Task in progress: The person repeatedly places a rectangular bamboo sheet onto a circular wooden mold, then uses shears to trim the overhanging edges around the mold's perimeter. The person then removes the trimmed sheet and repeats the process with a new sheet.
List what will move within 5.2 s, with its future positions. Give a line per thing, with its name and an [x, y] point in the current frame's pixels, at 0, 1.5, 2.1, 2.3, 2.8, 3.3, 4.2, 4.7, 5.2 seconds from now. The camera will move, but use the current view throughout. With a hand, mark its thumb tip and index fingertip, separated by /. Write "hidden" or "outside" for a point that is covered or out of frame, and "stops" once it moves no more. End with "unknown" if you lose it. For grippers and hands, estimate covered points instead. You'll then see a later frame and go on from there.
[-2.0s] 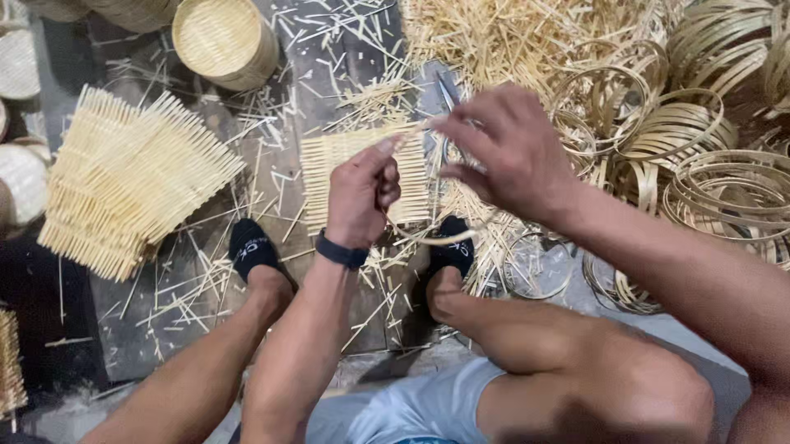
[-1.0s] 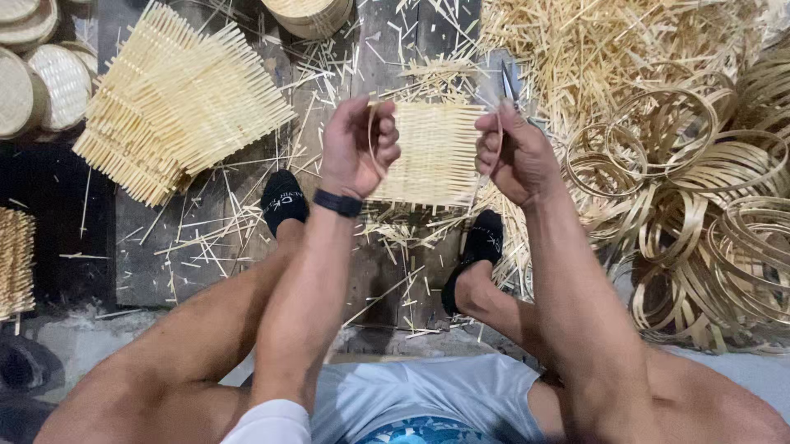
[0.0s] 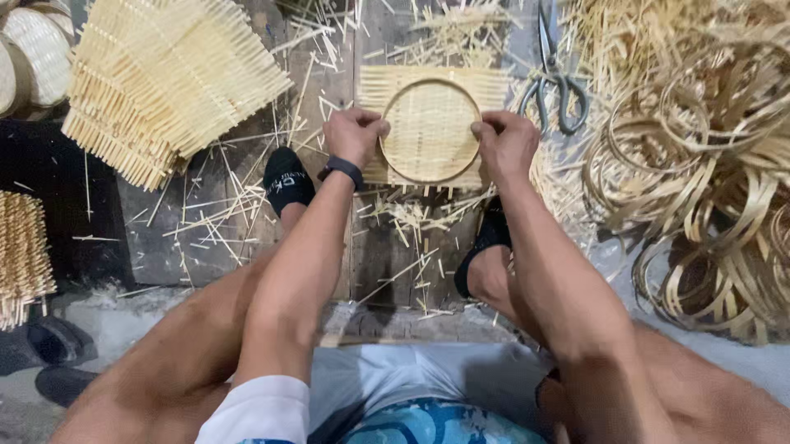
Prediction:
metal shears: [552, 74] [552, 74] [552, 74] [552, 74] [552, 74] [544, 97] [506, 139] [508, 129] [503, 116]
round wooden mold with block handle: hidden hidden hidden hidden [428, 119] [442, 99] [440, 111] [440, 111] [445, 115]
woven bamboo sheet: [431, 127] [443, 120] [427, 135] [425, 125] [437, 77] [442, 64] [441, 75] stops
thin bamboo hoop: [430, 131] [431, 114] [426, 122] [424, 116] [428, 119] [442, 99] [440, 109] stops
left hand: [385, 125]/[378, 117] [423, 66]/[425, 59] [428, 60]/[418, 74] [440, 77]/[435, 57] [408, 177]/[415, 163] [456, 135]/[440, 72] [455, 143]/[426, 79] [444, 154]/[450, 84] [449, 149]/[435, 82]
right hand: [478, 124]/[482, 115] [398, 151]/[396, 110] [438, 54]/[444, 86] [468, 36]/[466, 57] [543, 135]/[561, 124] [528, 131]/[532, 122] [504, 147]/[536, 128] [524, 138]/[536, 130] [511, 132]/[546, 117]

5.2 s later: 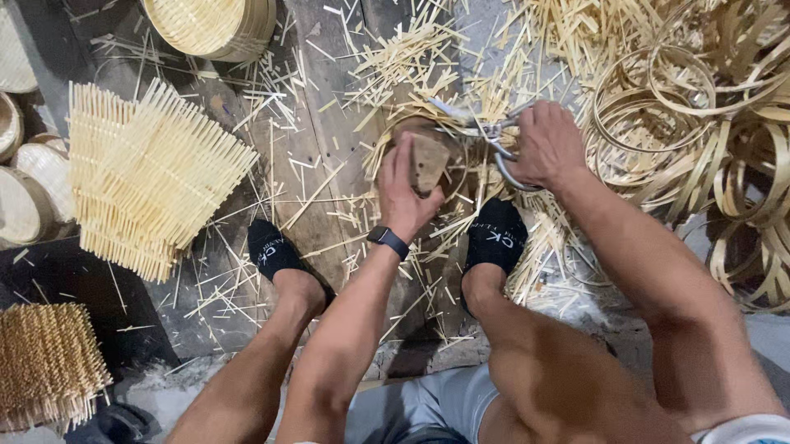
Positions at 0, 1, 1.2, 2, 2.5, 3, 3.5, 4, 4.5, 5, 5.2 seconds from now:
metal shears: [489, 132] [484, 131] [475, 128] [485, 138] [514, 107] [533, 91] stops
round wooden mold with block handle: [420, 159] [404, 155] [411, 161] [406, 158] [406, 162] [428, 168] [426, 168] [423, 166] [423, 162] [453, 186] [471, 197]
woven bamboo sheet: [412, 112] [394, 107] [398, 111] hidden hidden hidden hidden hidden hidden [381, 163] [362, 157]
thin bamboo hoop: [420, 157] [403, 153] [410, 158] [405, 158] [405, 162] [427, 165] [426, 168] [421, 168] [406, 154] [381, 163] [362, 157]
left hand: [434, 190]/[401, 131] [421, 189]/[400, 127] [420, 201]/[407, 132] [404, 196]/[404, 133] [408, 182]/[400, 136] [411, 124]/[405, 122] [387, 164]/[385, 163] [398, 188]/[396, 187] [397, 190]/[386, 165] [348, 131]/[354, 136] [356, 138]/[328, 129]
right hand: [499, 151]/[534, 127] [499, 146]/[518, 127] [504, 147]/[524, 127] [493, 149]/[518, 132] [516, 133]/[544, 132] [456, 152]/[464, 154] [469, 168]/[469, 173] [464, 177]/[465, 181] [477, 166]/[461, 164] [483, 183]/[458, 168] [494, 194]/[472, 185]

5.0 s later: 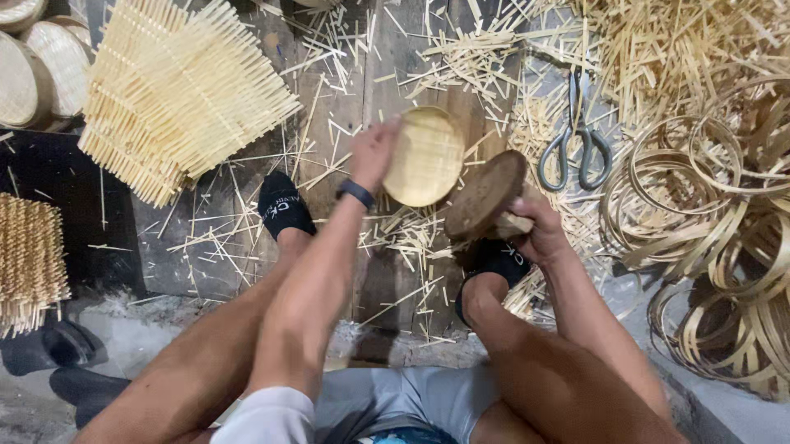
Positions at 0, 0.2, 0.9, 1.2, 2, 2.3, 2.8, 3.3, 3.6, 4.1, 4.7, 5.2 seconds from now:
round wooden mold with block handle: [486, 197] [499, 212] [487, 216] [486, 213] [436, 155] [435, 154] hidden hidden hidden hidden hidden hidden
woven bamboo sheet: [422, 157] [407, 145] outside outside outside stops
thin bamboo hoop: [422, 157] [407, 145] outside outside outside stops
woven bamboo sheet: [215, 89] [215, 89] [215, 89] [215, 89] [215, 89] [162, 48] [432, 159] [431, 171] stops
thin bamboo hoop: hidden hidden hidden hidden hidden hidden hidden hidden [778, 141] outside [586, 304] [499, 233]
left hand: [399, 116]/[398, 122] [406, 125]/[378, 108] outside outside [318, 109]/[314, 62] [180, 84]/[174, 63] [431, 233]/[442, 202] [376, 172]/[363, 151] [339, 144]/[316, 124] [491, 158]/[489, 136] [561, 198]/[584, 194] [460, 148]/[492, 178]
right hand: [519, 203]/[494, 182] [525, 216]/[502, 201] [511, 219]/[498, 196] [510, 218]/[499, 195] [478, 167]/[472, 177] [493, 183]/[481, 189] [479, 168]/[482, 160] [521, 166]/[535, 155] [680, 180]/[720, 171] [734, 214]/[738, 208] [594, 247]/[609, 233] [493, 177]/[504, 146]

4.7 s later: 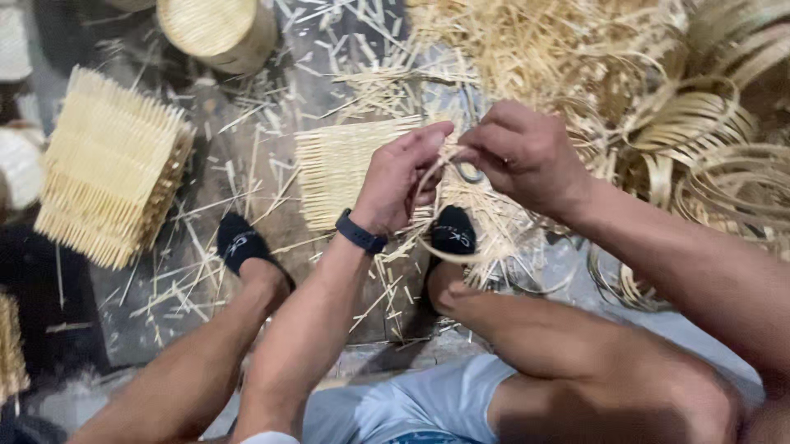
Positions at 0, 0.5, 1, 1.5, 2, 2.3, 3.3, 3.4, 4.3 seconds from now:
woven bamboo sheet: [355, 170] [355, 170] [355, 170] [355, 170] [355, 170] [355, 170] [372, 158] [372, 158] [375, 141]
thin bamboo hoop: [472, 205] [408, 183] [371, 170] [366, 171] [361, 171] [360, 174] [366, 165] [365, 165] [376, 143]
left hand: [433, 134]/[453, 132] [362, 126]/[393, 145] [318, 119]/[318, 142] [323, 162]/[319, 157] [322, 174]/[317, 164] [325, 177]/[318, 168] [359, 125]/[360, 123] [359, 126]/[361, 128] [367, 160]/[356, 148]
right hand: [456, 153]/[461, 140] [387, 136]/[390, 114] [411, 112]/[411, 142] [401, 156]/[407, 149] [396, 156]/[402, 149] [395, 154]/[400, 150] [348, 221]/[347, 173] [347, 219]/[344, 169] [485, 140]/[506, 135]

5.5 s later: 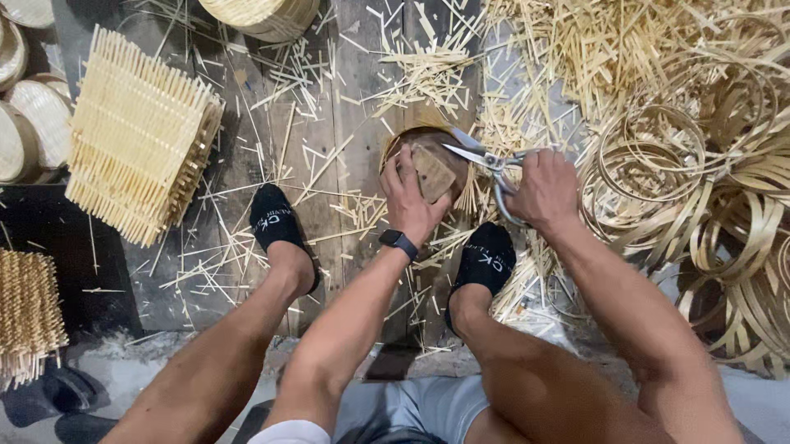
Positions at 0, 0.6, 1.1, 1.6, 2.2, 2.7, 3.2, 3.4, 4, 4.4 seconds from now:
metal shears: [494, 164] [497, 155] [481, 151] [492, 156] [483, 154] [487, 152] [482, 147] [491, 147] [537, 131] [546, 123]
woven bamboo sheet: [425, 128] [421, 128] [418, 132] [409, 136] [405, 133] [413, 128] hidden hidden hidden hidden
left hand: [444, 194]/[401, 141] [450, 193]/[414, 135] [431, 201]/[412, 139] [414, 212]/[436, 151] [433, 205]/[411, 143] [439, 205]/[393, 146] [418, 212]/[423, 147] [409, 212]/[423, 151] [414, 215]/[432, 166] [413, 131]/[406, 139]
right hand: [509, 185]/[538, 169] [511, 174]/[536, 161] [506, 169]/[526, 159] [503, 170]/[529, 159] [500, 168]/[527, 162] [496, 167]/[522, 154] [498, 167]/[526, 148] [504, 163]/[527, 155] [528, 160]/[558, 152] [472, 177]/[478, 171]

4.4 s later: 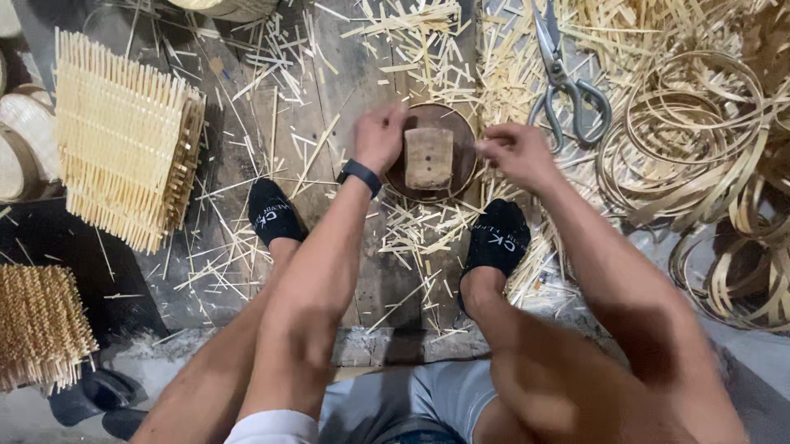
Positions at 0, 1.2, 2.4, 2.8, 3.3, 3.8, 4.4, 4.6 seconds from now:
round wooden mold with block handle: [430, 152] [440, 152] [494, 176] [491, 182] [489, 188] [465, 177] [407, 142] [405, 142]
woven bamboo sheet: hidden hidden [379, 138] [392, 141] outside stops
thin bamboo hoop: [430, 150] [440, 154] [379, 138] [392, 141] outside stops
woven bamboo sheet: [123, 138] [123, 138] [123, 138] [123, 138] [123, 138] [123, 138] [123, 138] [119, 119]
left hand: [408, 101]/[402, 110] [401, 165]/[396, 162] [327, 141]/[345, 138] [373, 188]/[382, 175] outside outside [216, 112]/[199, 95] [171, 130]/[146, 123]
right hand: [479, 147]/[485, 138] [481, 161]/[480, 169] [535, 180]/[502, 154] [524, 188]/[507, 161] [517, 193]/[506, 165] [498, 182]/[481, 147] [455, 156]/[453, 172] [461, 175]/[457, 184]

